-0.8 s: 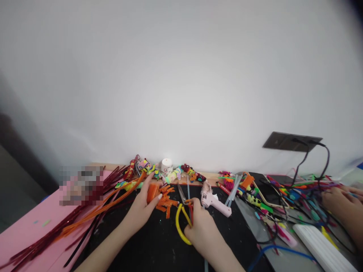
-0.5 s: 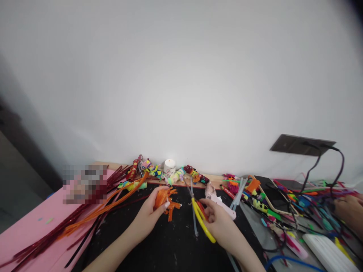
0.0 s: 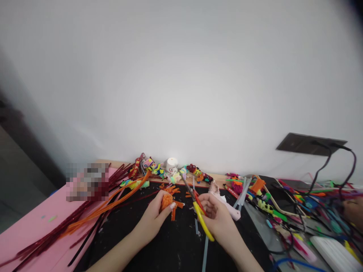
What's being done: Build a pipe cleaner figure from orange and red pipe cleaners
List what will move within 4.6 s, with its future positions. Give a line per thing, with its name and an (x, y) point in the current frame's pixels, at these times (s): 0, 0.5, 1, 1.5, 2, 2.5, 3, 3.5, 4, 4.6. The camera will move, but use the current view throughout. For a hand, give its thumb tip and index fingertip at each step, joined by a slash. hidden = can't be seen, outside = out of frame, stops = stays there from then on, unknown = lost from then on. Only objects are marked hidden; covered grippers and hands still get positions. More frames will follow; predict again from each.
yellow and red handled scissors: (197, 204) (195, 219) (190, 222) (191, 224) (195, 217) (191, 222) (192, 225) (191, 217) (190, 222) (195, 218)
orange pipe cleaner figure: (166, 202) (166, 204) (165, 209) (166, 211) (165, 204) (165, 207) (167, 206) (166, 203) (166, 204) (167, 199)
left hand: (173, 202)/(172, 203) (176, 204)/(174, 206) (174, 213)/(178, 211) (173, 213)/(177, 214) (177, 205)/(173, 210) (175, 204)/(177, 209) (176, 205)/(177, 204) (172, 202)/(172, 206) (170, 204)/(172, 206) (170, 200)/(172, 199)
right hand: (194, 216)/(198, 205) (195, 226)/(197, 217) (190, 231)/(191, 218) (190, 233)/(194, 228) (193, 227)/(198, 223) (190, 233)/(194, 225) (188, 237)/(198, 235) (190, 235)/(194, 219) (188, 234)/(192, 226) (192, 228)/(198, 224)

